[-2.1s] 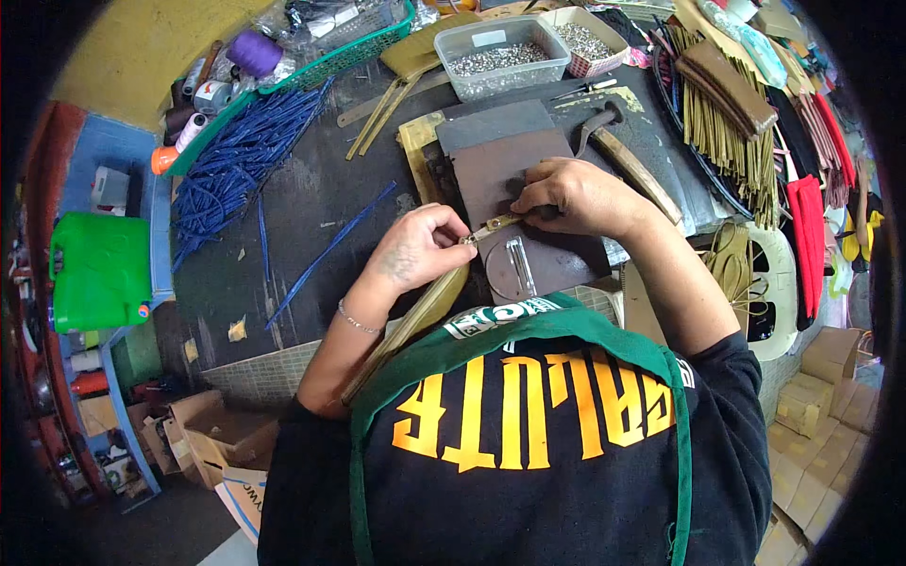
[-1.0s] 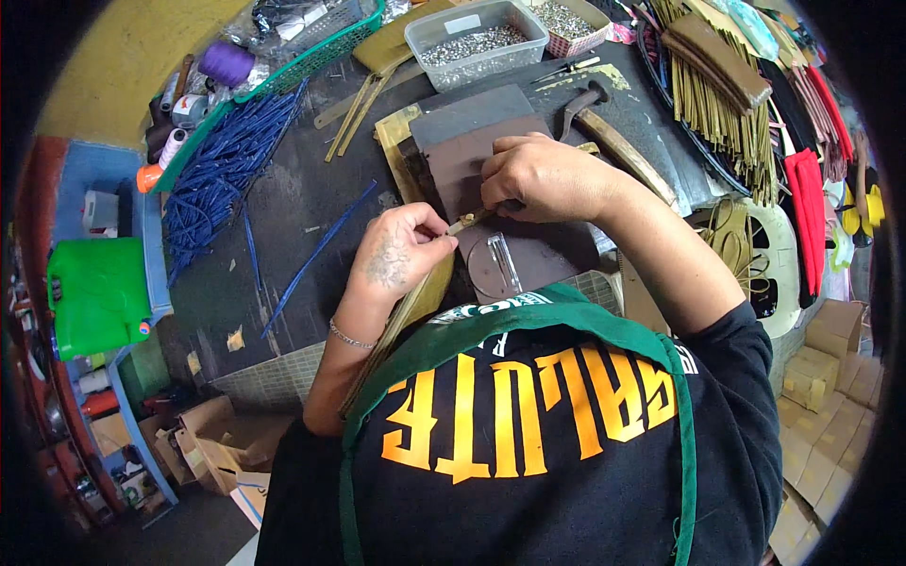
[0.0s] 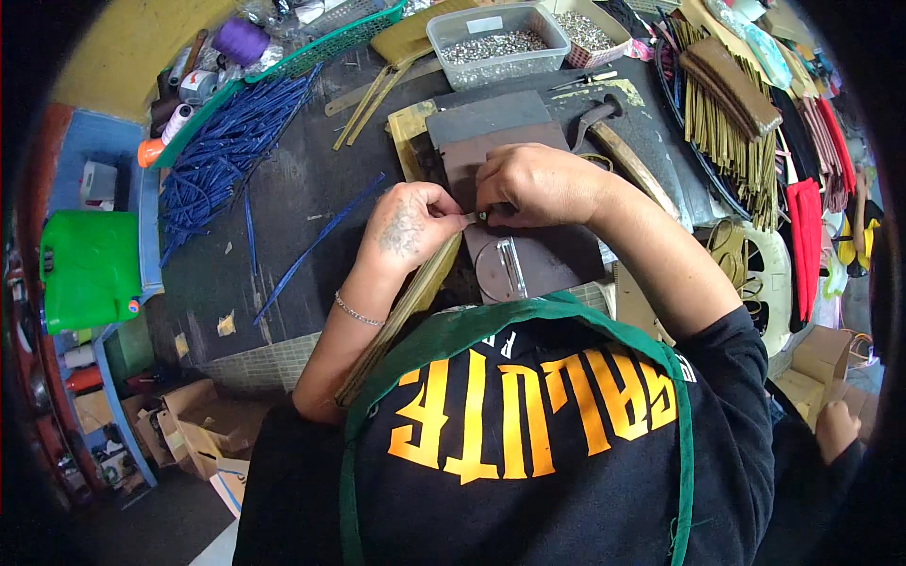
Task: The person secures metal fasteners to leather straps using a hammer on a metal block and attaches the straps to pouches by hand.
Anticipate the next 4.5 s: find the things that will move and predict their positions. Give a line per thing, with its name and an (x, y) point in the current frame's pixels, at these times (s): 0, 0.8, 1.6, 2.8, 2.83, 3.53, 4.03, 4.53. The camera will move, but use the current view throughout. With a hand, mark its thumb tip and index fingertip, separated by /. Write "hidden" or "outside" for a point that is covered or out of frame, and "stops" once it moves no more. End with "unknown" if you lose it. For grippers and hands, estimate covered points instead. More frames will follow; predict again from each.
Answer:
olive woven pouch with wrist strap: (418, 294) (414, 312) (419, 311) (420, 309) (419, 308) (425, 312) stops
wooden-handled hammer: (619, 153) (619, 153) (619, 153) (619, 153) (619, 153) (619, 153) (612, 144) (664, 143)
metal rivet setter punch: (500, 209) (501, 210) (531, 159) (478, 205) (479, 205) (487, 212) (481, 208) (484, 201)
left hand: (464, 227)/(452, 216) (476, 225)/(463, 213) (477, 227)/(472, 215) (471, 226)/(466, 214) (471, 227)/(466, 215) (485, 233)/(485, 221) (496, 226)/(472, 220) (490, 224)/(480, 210)
right hand: (499, 214)/(498, 208) (510, 221)/(500, 212) (521, 176)/(517, 140) (487, 218)/(462, 181) (489, 217)/(466, 181) (491, 231)/(477, 195) (618, 189)/(633, 149) (673, 227)/(686, 159)

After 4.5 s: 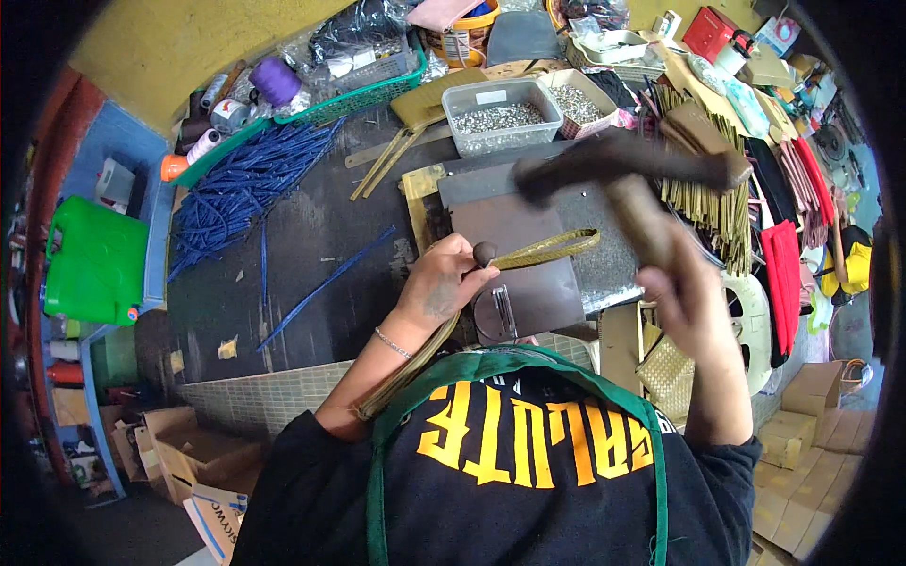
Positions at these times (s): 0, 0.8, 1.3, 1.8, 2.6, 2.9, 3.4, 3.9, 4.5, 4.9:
olive woven pouch with wrist strap: (423, 354) (424, 356) (425, 353) (428, 349) (419, 337) (416, 336) (409, 343) (412, 342) (413, 343) (405, 353)
wooden-handled hammer: (633, 202) (565, 235) (542, 246) (604, 205) (606, 220) stops
left hand: (488, 275)/(480, 263) (491, 274)/(484, 266) (495, 271)/(486, 263) (488, 277)/(478, 267) (458, 277)/(451, 273) (451, 269)/(450, 274) (456, 275)/(454, 284) (454, 277)/(455, 290) (460, 272)/(460, 281) (469, 288)/(463, 292)
right hand: (639, 269)/(649, 213) (593, 288)/(595, 229) (596, 281)/(598, 218) (624, 230)/(625, 198) (506, 263)/(499, 236) (500, 272)/(495, 247) (501, 256)/(491, 248) (489, 272)/(478, 256) (485, 279)/(488, 265) (494, 292)/(485, 278)

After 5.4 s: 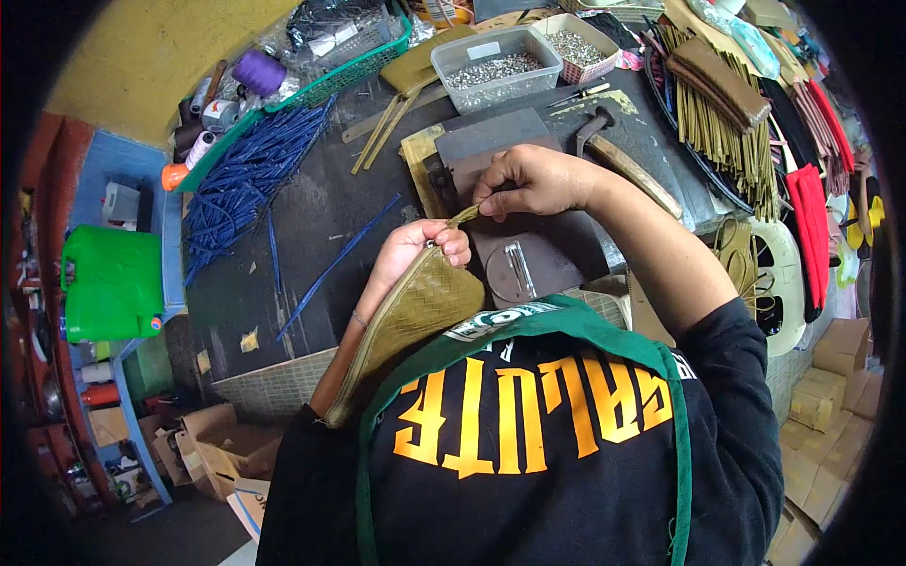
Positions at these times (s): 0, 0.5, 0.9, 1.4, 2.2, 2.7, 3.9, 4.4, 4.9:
olive woven pouch with wrist strap: (418, 311) (420, 308) (428, 320) (437, 321) (436, 331) (440, 329) (441, 323) (432, 335) (433, 320)
wooden-handled hammer: (619, 161) (619, 161) (619, 161) (619, 161) (619, 161) (609, 150) (654, 92) (632, 172) (632, 172)
metal rivet setter punch: hidden hidden hidden (525, 187) (481, 245) (491, 226) (488, 223) (487, 232) (570, 107)
left hand: (442, 220)/(433, 241) (453, 228)/(457, 245) (479, 239)/(468, 248) (482, 237)/(470, 246) (500, 252)/(491, 226) (499, 241)/(485, 236) (503, 240)/(486, 230) (493, 250)/(476, 243) (466, 254)/(469, 253)
right hand: (491, 215)/(485, 210) (504, 219)/(495, 207) (546, 180)/(528, 152) (509, 212)/(508, 182) (486, 253)/(464, 225) (619, 181)/(614, 143) (645, 148)/(645, 87) (541, 221)/(524, 170) (554, 97)/(559, 98)

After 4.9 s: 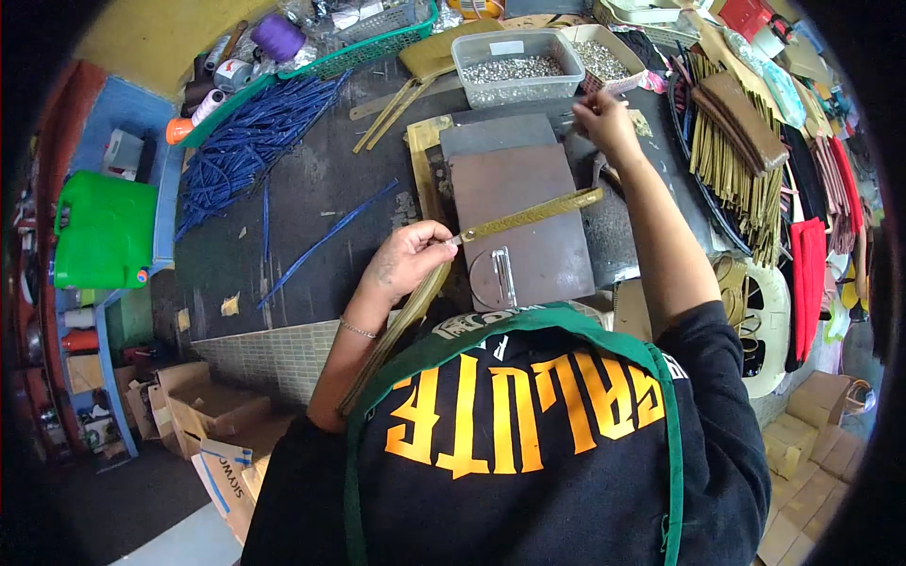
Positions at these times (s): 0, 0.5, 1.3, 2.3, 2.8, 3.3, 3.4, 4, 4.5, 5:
olive woven pouch with wrist strap: (412, 311) (398, 313) (413, 343) (713, 357) (713, 357) hidden hidden hidden hidden hidden
wooden-handled hammer: (606, 173) (606, 173) (606, 173) (606, 173) (629, 177) (667, 153) stops
metal rivet setter punch: (583, 119) (571, 138) (571, 138) (571, 138) (571, 138) (571, 138) (564, 140) (589, 123) stops
stack of brown leather pouches: (739, 122) (739, 122) (739, 122) (739, 122) (739, 122) (739, 122) (739, 122) (733, 110) (720, 118) (726, 137)
left hand: (454, 250)/(457, 249) (434, 236)/(437, 235) (412, 292)/(411, 309) (370, 338)/(371, 330) (410, 264)/(406, 248) (379, 277)/(374, 265) (383, 277)/(378, 266) (363, 249)/(355, 243) (474, 146)/(470, 131) (690, 103)/(685, 71)
right hand: (569, 106)/(574, 108) (467, 227)/(472, 214) (478, 342)/(487, 316) (726, 316)/(746, 306) (640, 205)/(646, 175) (615, 146)/(617, 121) (575, 155)/(565, 135) (714, 106)/(741, 105) (759, 143)/(768, 150) (779, 190)/(795, 195)

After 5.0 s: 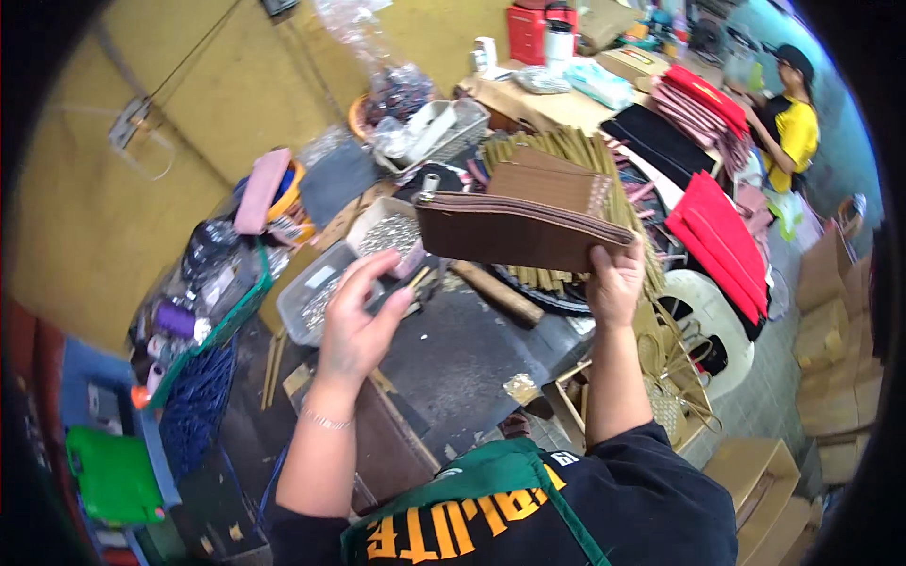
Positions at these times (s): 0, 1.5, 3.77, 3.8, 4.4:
stack of brown leather pouches: (521, 229) (536, 193) (252, 510) (253, 507) (284, 481)
left hand: (403, 297)/(389, 261) (431, 285)/(450, 294) (239, 472)/(237, 471) (243, 464)/(240, 462) (290, 378)/(281, 374)
right hand: (590, 247)/(612, 232) (570, 187)/(592, 177) (416, 293)/(430, 265) (454, 296)/(468, 268) (624, 397)/(635, 381)

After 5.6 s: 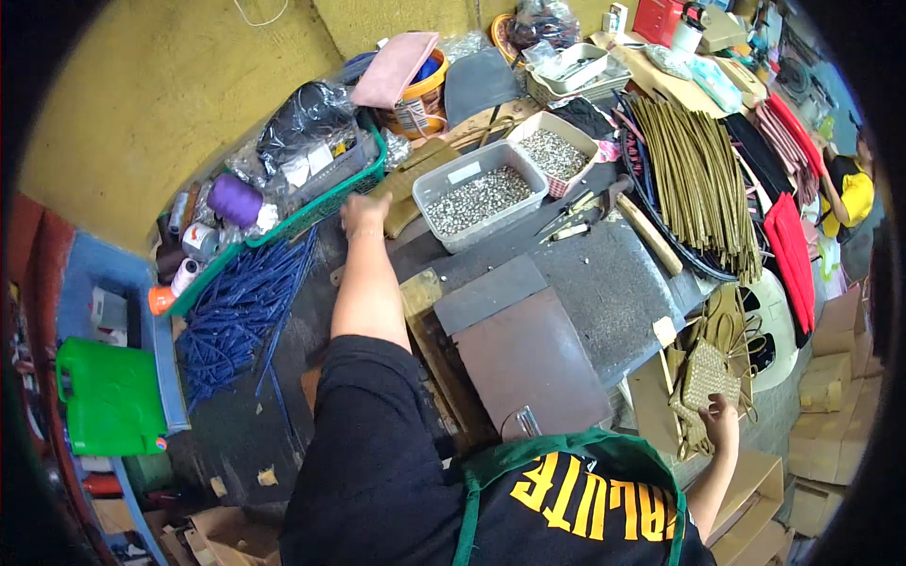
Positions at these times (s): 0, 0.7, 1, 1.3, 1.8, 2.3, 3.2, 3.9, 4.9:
olive pouch with loose straps: (406, 184) (385, 185) (376, 197) (393, 205) stops
left hand: (387, 191)/(363, 194) (348, 194)/(354, 193) (340, 205)/(355, 201) (358, 203)/(367, 204) (307, 223)/(307, 220) (242, 248)/(244, 241) (736, 247)/(733, 235) stops
right hand: (700, 411)/(712, 396) (687, 403)/(698, 386) (686, 404)/(697, 387) (680, 398)/(690, 382) (686, 364)/(697, 353) (754, 253)/(753, 252) (751, 241)/(754, 239) (751, 232)/(749, 234) (748, 232)/(748, 231)

